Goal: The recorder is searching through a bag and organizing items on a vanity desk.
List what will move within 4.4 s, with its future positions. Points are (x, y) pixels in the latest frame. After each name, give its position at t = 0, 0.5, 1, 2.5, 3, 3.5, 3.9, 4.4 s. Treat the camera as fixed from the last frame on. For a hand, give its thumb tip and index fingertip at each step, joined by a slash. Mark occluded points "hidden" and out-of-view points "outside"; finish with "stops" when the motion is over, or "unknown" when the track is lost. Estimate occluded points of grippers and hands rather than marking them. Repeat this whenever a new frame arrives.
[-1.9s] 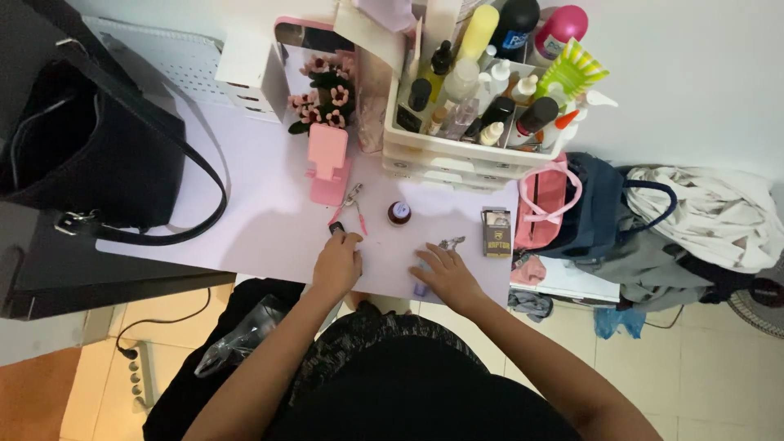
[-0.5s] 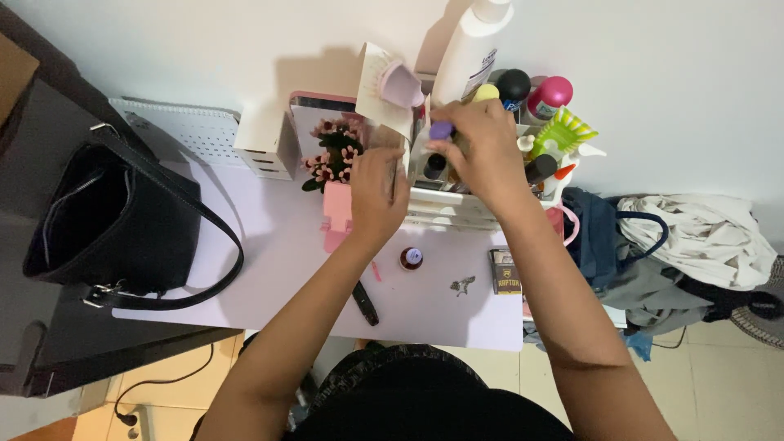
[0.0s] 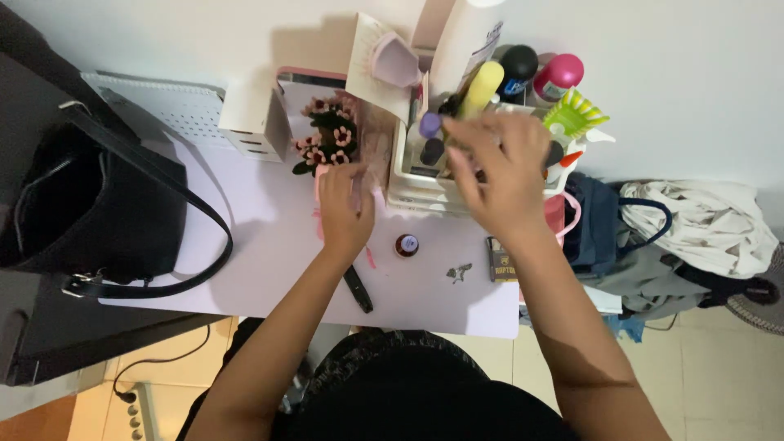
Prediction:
small metal keys: (458, 272) (452, 267) hidden (608, 135) (590, 142) (570, 156) hidden hidden
left hand: (364, 189)/(364, 168) (376, 256)/(378, 243) (391, 273)/(393, 256) (398, 269)/(399, 254) (400, 270)/(401, 256) (402, 273)/(402, 260) (364, 268)/(362, 256) (349, 250)/(339, 246)
right hand: (446, 152)/(447, 125) (452, 273)/(458, 255) (456, 275)/(460, 265) (618, 129)/(633, 124) (597, 135)/(612, 132) (585, 157)/(589, 153) (534, 204)/(540, 198) (393, 303)/(394, 295)

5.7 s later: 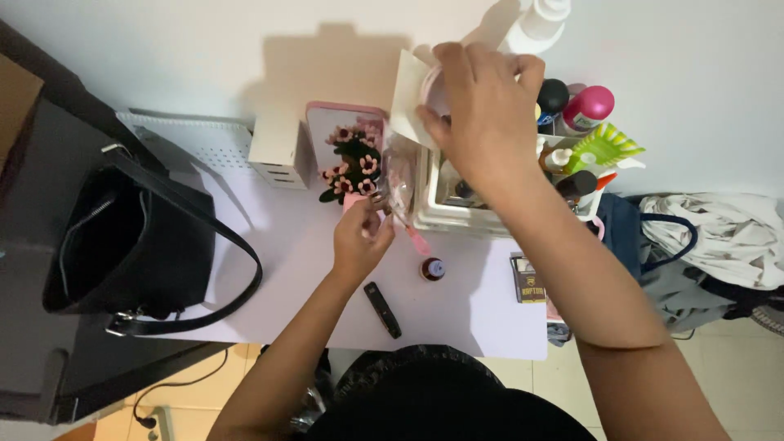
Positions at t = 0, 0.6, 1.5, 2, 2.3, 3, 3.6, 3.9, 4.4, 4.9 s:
eyelash curler with pink handles: (394, 216) (444, 172) (421, 25) (477, 29) (502, 15) outside outside outside outside outside
lilac hairbrush: (436, 91) outside (652, 22) (674, 41) (670, 54) (683, 54) (644, 62) (608, 62) (648, 67) (610, 64)
white lotion pump bottle: (524, 39) (524, 39) (524, 39) (524, 57) (536, 59) (546, 58) outside (575, 23) (569, 56) (543, 67)
left hand: (390, 220)/(378, 206) (437, 179)/(430, 164) (431, 45)/(432, 26) (516, 8)/outside (549, 10)/outside outside outside outside outside outside
right hand: (424, 113)/(442, 50) (758, 18)/outside (675, 19)/outside (709, 43)/outside (696, 57)/outside (716, 59)/outside (666, 66)/(752, 24) (614, 71)/(691, 24) (657, 70)/(742, 35) (621, 62)/(699, 4)

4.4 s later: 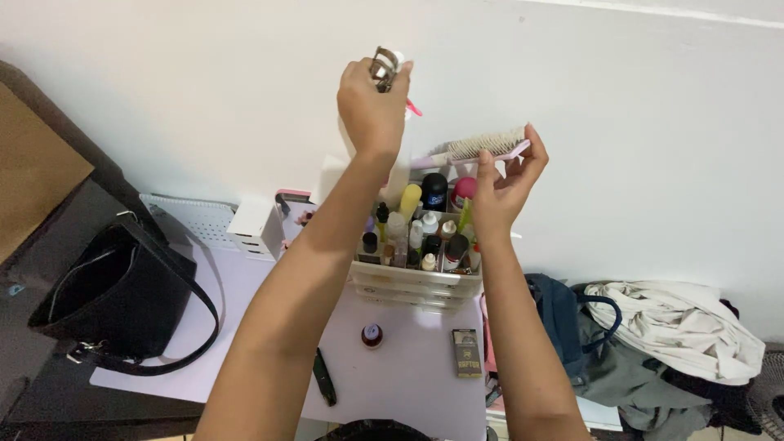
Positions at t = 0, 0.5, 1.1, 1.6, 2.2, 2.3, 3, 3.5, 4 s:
eyelash curler with pink handles: (391, 81) (376, 108) (350, 131) (331, 243) (342, 208) (348, 203) (354, 209) (342, 242) (339, 233)
lilac hairbrush: (474, 151) (454, 149) (424, 146) (430, 125) (436, 120) (438, 118) (426, 126) stops
white lotion pump bottle: (397, 141) (390, 149) (383, 157) (377, 152) (390, 163) (391, 159) (385, 150) stops
white paper card: (328, 180) (328, 180) (328, 180) (328, 180) (350, 175) (351, 170) (351, 169) (330, 180) (330, 180)
left hand: (409, 66)/(387, 80) (391, 95)/(374, 106) (371, 111)/(357, 105) (320, 218)/(327, 211) (355, 202)/(344, 197) (357, 197)/(352, 194) (359, 216)/(352, 211) (355, 231)/(351, 230) (341, 222)/(346, 212)
right hand: (482, 153)/(527, 130) (462, 148)/(502, 112) (444, 149)/(445, 102) (367, 165)/(395, 129) (387, 163)/(412, 128) (389, 163)/(414, 126) (401, 150)/(421, 118) (425, 185)/(436, 164) (409, 213)/(413, 198)

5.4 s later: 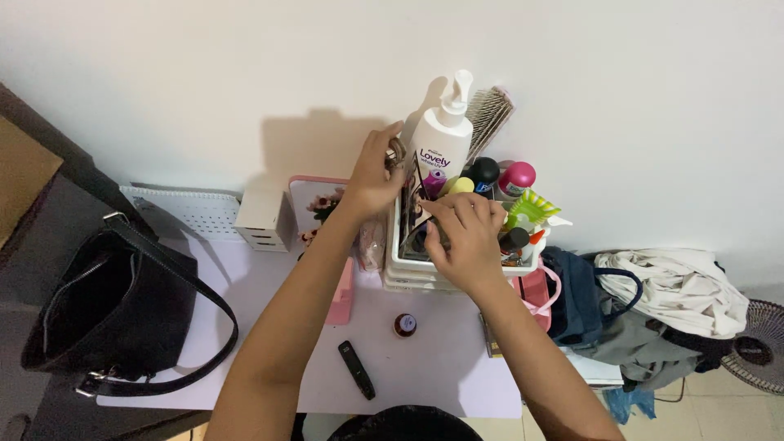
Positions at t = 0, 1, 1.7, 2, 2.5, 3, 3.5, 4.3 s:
eyelash curler with pink handles: (394, 156) (388, 140) (393, 147) (382, 150) stops
white paper card: (408, 190) (373, 197) stops
pink phone stand: (342, 294) (342, 294) (342, 294) (342, 294) (342, 294) (342, 294) (342, 294) (324, 293)
left hand: (395, 167)/(398, 123) (389, 153)/(381, 125) (383, 167)/(389, 140) (377, 169)/(368, 150) (351, 212)/(348, 204) (353, 322)/(352, 314) (323, 316)/(304, 302) (328, 293)/(325, 279)
right hand: (431, 227)/(425, 204) (441, 224)/(436, 204) (446, 232)/(441, 209) (449, 237)/(445, 214) (459, 268)/(455, 255) (397, 335)/(397, 306) (397, 333)/(401, 311) (354, 339)/(355, 319)

